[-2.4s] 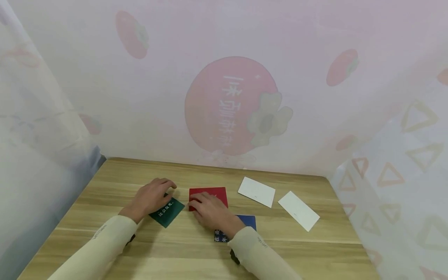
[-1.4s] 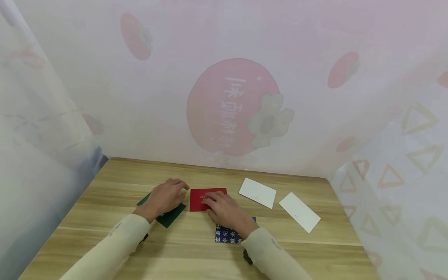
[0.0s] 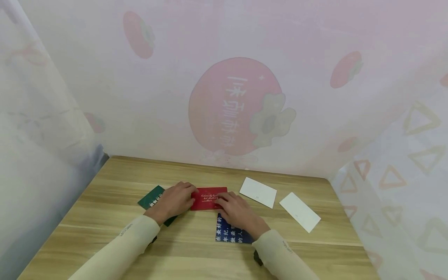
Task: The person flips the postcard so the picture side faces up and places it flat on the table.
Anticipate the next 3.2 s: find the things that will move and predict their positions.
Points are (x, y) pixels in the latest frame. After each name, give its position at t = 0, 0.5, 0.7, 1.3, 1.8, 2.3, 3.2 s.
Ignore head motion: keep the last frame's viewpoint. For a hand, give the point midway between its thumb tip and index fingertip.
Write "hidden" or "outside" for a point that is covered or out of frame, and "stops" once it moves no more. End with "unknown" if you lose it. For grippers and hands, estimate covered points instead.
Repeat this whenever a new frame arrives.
left hand: (188, 195) (192, 196) (194, 196) (197, 198) (200, 199) (202, 201) (206, 201)
right hand: (208, 205) (212, 204) (213, 204) (218, 205) (220, 205) (221, 204) (224, 206)

